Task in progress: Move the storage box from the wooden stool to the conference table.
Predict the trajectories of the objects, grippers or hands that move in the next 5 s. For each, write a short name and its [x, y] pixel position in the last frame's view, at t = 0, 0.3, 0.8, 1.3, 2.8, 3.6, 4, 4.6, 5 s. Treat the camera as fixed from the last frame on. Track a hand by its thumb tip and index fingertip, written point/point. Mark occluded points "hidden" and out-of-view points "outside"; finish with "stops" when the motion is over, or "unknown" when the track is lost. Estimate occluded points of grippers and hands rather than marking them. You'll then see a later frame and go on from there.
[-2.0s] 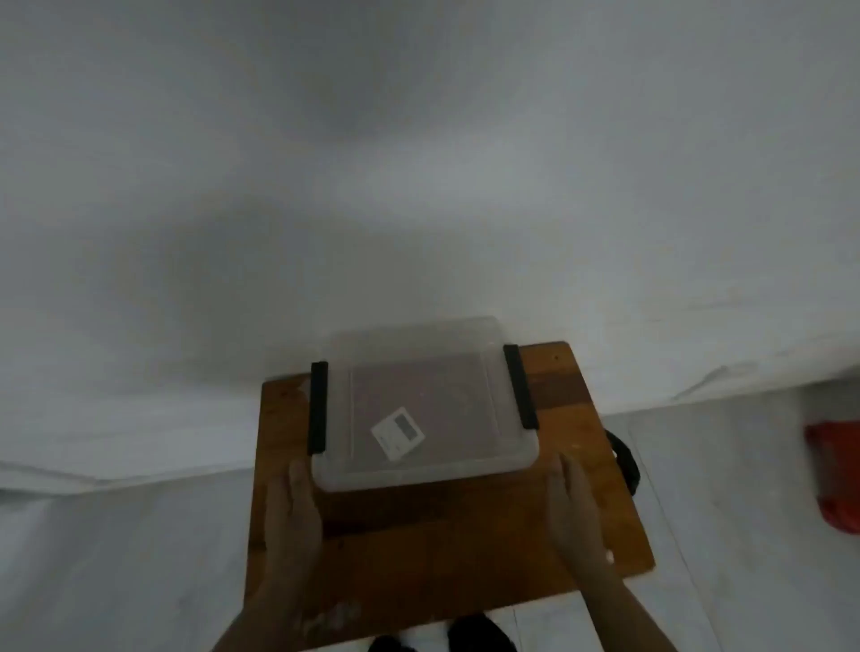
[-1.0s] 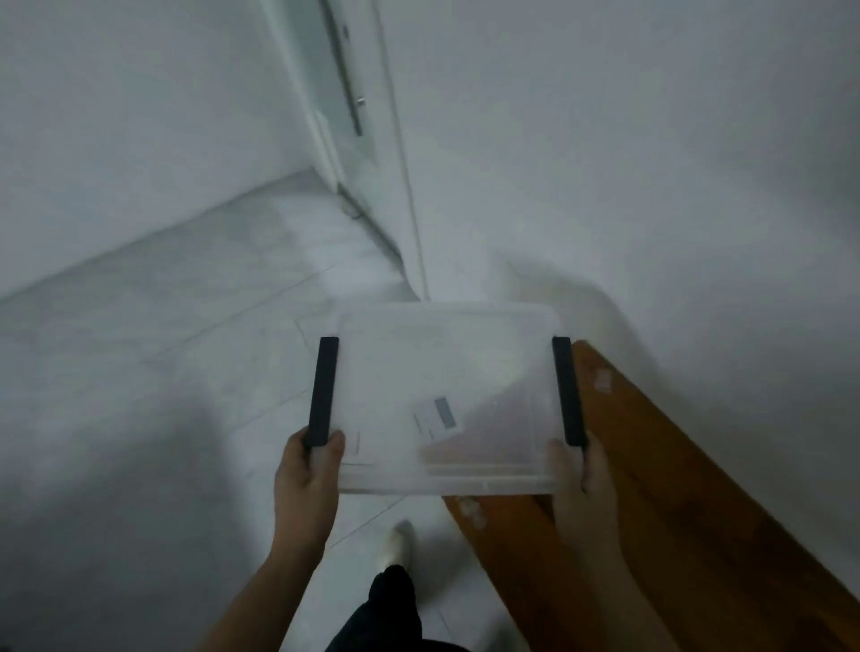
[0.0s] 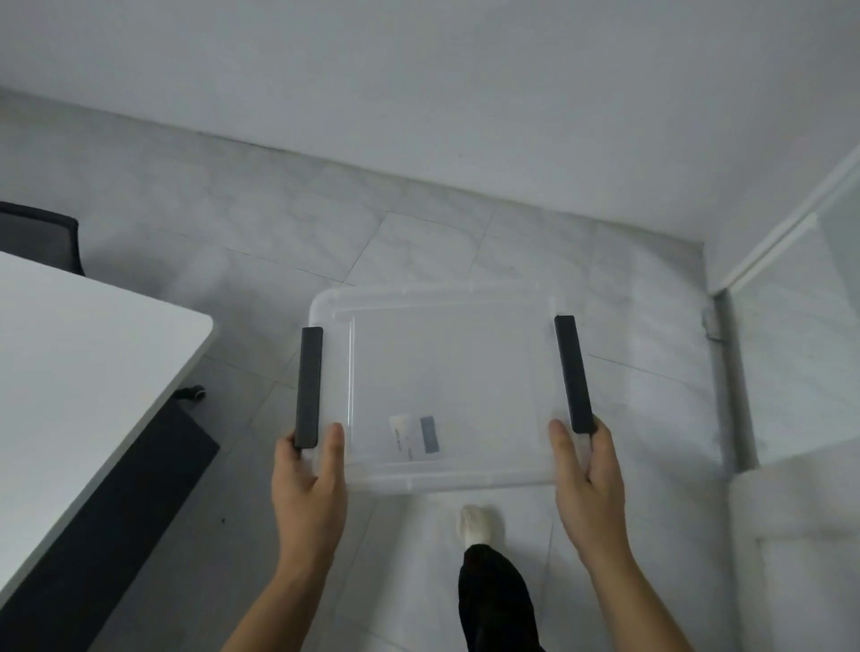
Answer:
clear plastic storage box with black latches: [441, 393] [382, 222] [234, 127] [151, 55] outside outside outside outside outside
clear plastic box lid: [441, 384] [381, 216] [231, 122] [148, 50] outside outside outside outside outside
small white remote control: [415, 436] [370, 272] [245, 173] [162, 97] outside outside outside outside outside
left hand: [333, 425]/[323, 424] [302, 258]/[292, 267] [180, 168]/[175, 181] [108, 83]/[105, 91] outside outside outside outside outside
right hand: [559, 424]/[568, 407] [471, 228]/[476, 224] [306, 119]/[312, 116] [210, 53]/[219, 55] outside outside outside outside outside

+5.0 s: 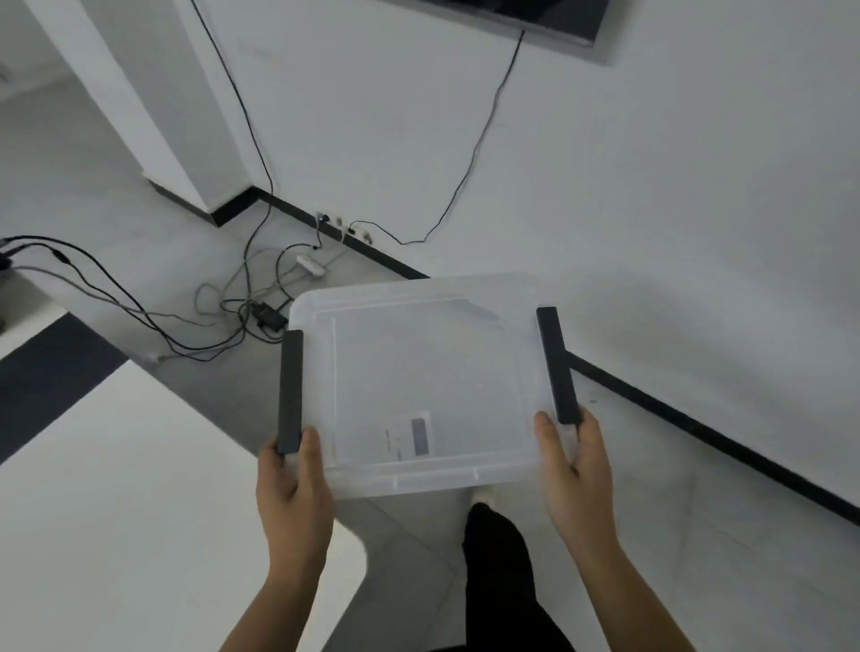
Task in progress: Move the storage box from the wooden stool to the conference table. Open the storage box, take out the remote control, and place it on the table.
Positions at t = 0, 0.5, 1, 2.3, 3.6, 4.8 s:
clear plastic storage box with black latches: [423, 390] [235, 229] outside outside outside outside
clear plastic box lid: [423, 382] [234, 238] outside outside outside [91, 402]
small white remote control: [408, 437] [266, 302] [65, 375] outside stops
left hand: [304, 428]/[305, 432] [166, 325]/[171, 340] outside outside outside outside
right hand: [542, 415]/[553, 398] [331, 204]/[330, 197] [82, 255]/[75, 248] outside outside outside

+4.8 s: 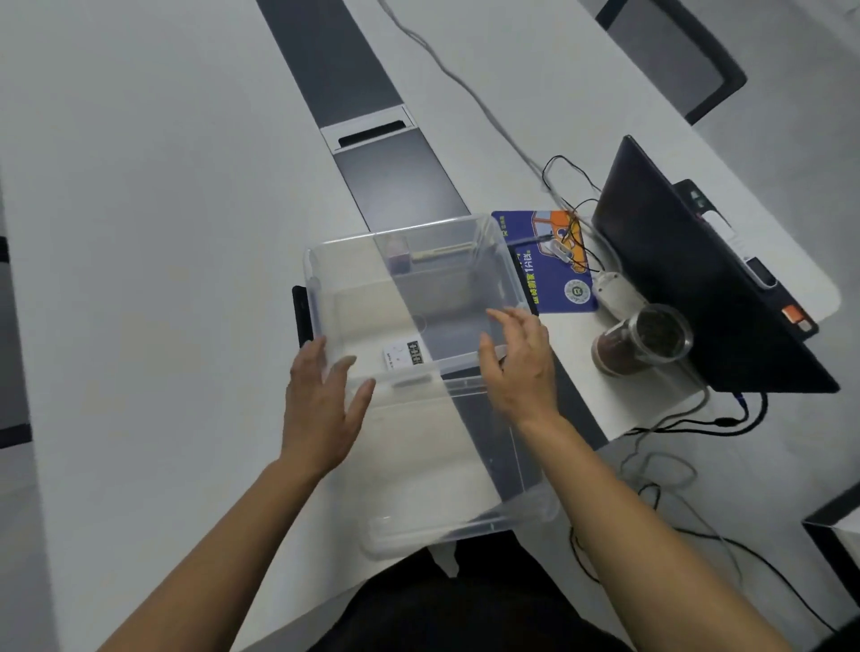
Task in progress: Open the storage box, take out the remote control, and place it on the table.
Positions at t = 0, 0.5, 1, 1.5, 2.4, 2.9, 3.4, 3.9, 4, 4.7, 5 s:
small white remote control: [403, 355] [404, 356] [413, 350] [382, 383] [273, 451] [209, 471] [214, 473] [239, 497] [232, 497] [221, 491] [206, 495]
left hand: [366, 383]/[349, 365] [370, 383]/[359, 384] [373, 383]/[359, 375] [360, 377]/[363, 367] [246, 465]/[252, 470] [170, 488]/[180, 486] [168, 476]/[188, 474] [204, 513]/[212, 497] [201, 512]/[205, 493] [185, 519]/[185, 499] [188, 508]/[166, 472]
right hand: [486, 334]/[492, 312] [410, 337]/[399, 325] [419, 347]/[423, 338] [421, 395]/[409, 383] [289, 462]/[291, 426] [213, 485]/[199, 452] [211, 489]/[201, 464] [243, 506]/[247, 472] [235, 504]/[243, 472] [222, 492]/[233, 469] [306, 474]/[326, 444]

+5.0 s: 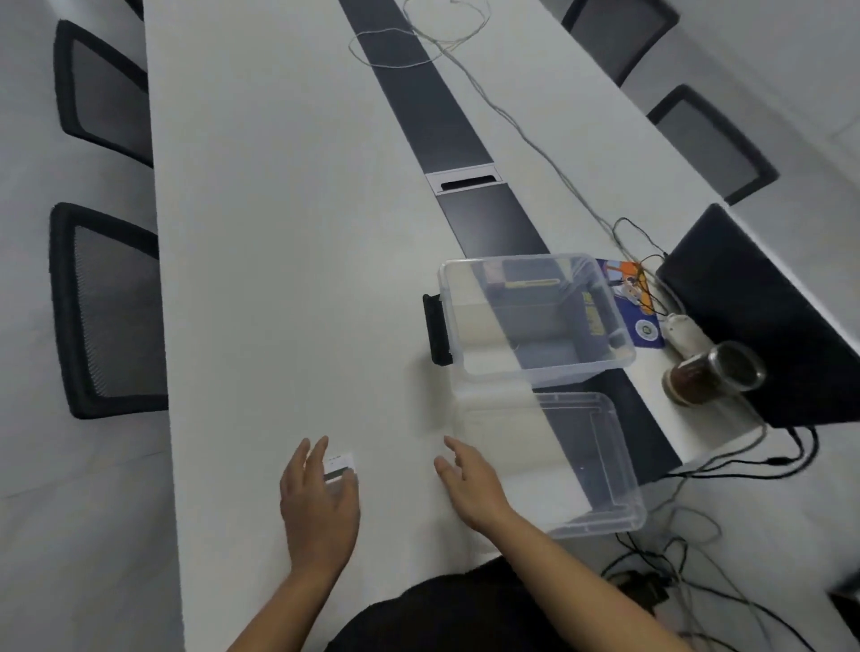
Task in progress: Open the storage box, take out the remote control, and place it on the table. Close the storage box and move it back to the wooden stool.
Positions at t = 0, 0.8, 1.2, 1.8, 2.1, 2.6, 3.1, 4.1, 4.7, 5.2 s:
clear plastic storage box with black latches: [531, 320] [531, 320] [531, 320] [531, 320] [531, 322] [532, 368] [536, 367] [543, 368] [538, 367] [547, 353]
clear plastic box lid: [548, 465] [551, 466] [566, 427] [538, 316] [532, 315] [533, 363] [537, 362] [544, 363] [539, 362] [548, 346]
left hand: [345, 471]/[324, 438] [511, 462]/[454, 460] [500, 441]/[468, 428] [464, 342]/[456, 320] [458, 332]/[442, 306] [472, 379]/[428, 370] [502, 376]/[438, 384] [503, 375]/[446, 378] [505, 373]/[440, 372] [485, 389]/[433, 376]
right hand: [439, 456]/[447, 435] [613, 448]/[632, 446] [640, 421]/[653, 415] [627, 313]/[625, 295] [616, 312]/[614, 298] [621, 361]/[643, 362] [606, 366]/[635, 355] [623, 358]/[626, 361] [595, 358]/[632, 325] [637, 344]/[638, 308]

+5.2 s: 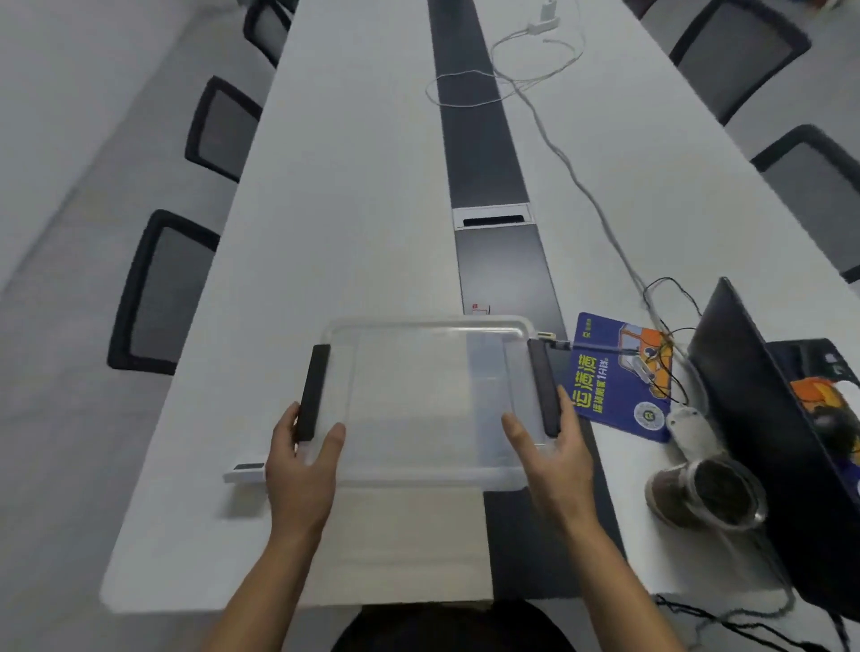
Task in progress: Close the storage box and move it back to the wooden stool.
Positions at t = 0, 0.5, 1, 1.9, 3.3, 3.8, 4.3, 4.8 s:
clear plastic storage box with black latches: [427, 406] [150, 564] outside outside outside outside outside outside
clear plastic box lid: [427, 399] [162, 542] outside outside outside outside outside outside
left hand: [339, 425]/[302, 400] outside outside outside outside outside outside outside
right hand: [505, 420]/[558, 382] [271, 515]/[329, 415] outside outside outside outside outside outside

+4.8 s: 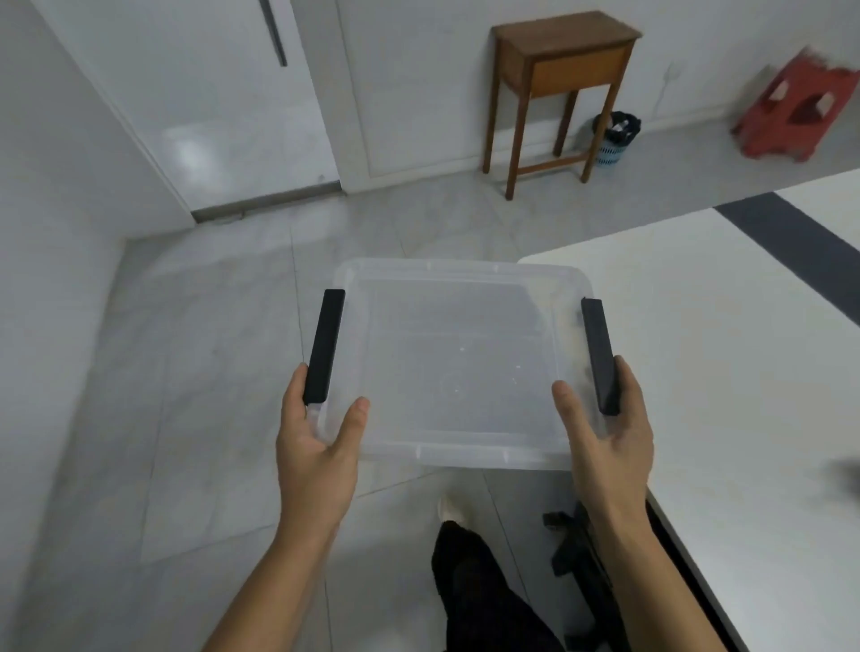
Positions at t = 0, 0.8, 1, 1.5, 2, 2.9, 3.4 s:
clear plastic storage box with black latches: [461, 367] [442, 58] [492, 36] outside outside outside outside
clear plastic box lid: [461, 359] [442, 54] [494, 32] outside outside outside outside
left hand: [362, 398]/[312, 358] [393, 72]/[372, 59] [447, 47]/[432, 32] outside outside outside outside
right hand: [563, 389]/[618, 352] [485, 57]/[522, 53] [531, 36]/[566, 39] outside outside outside outside

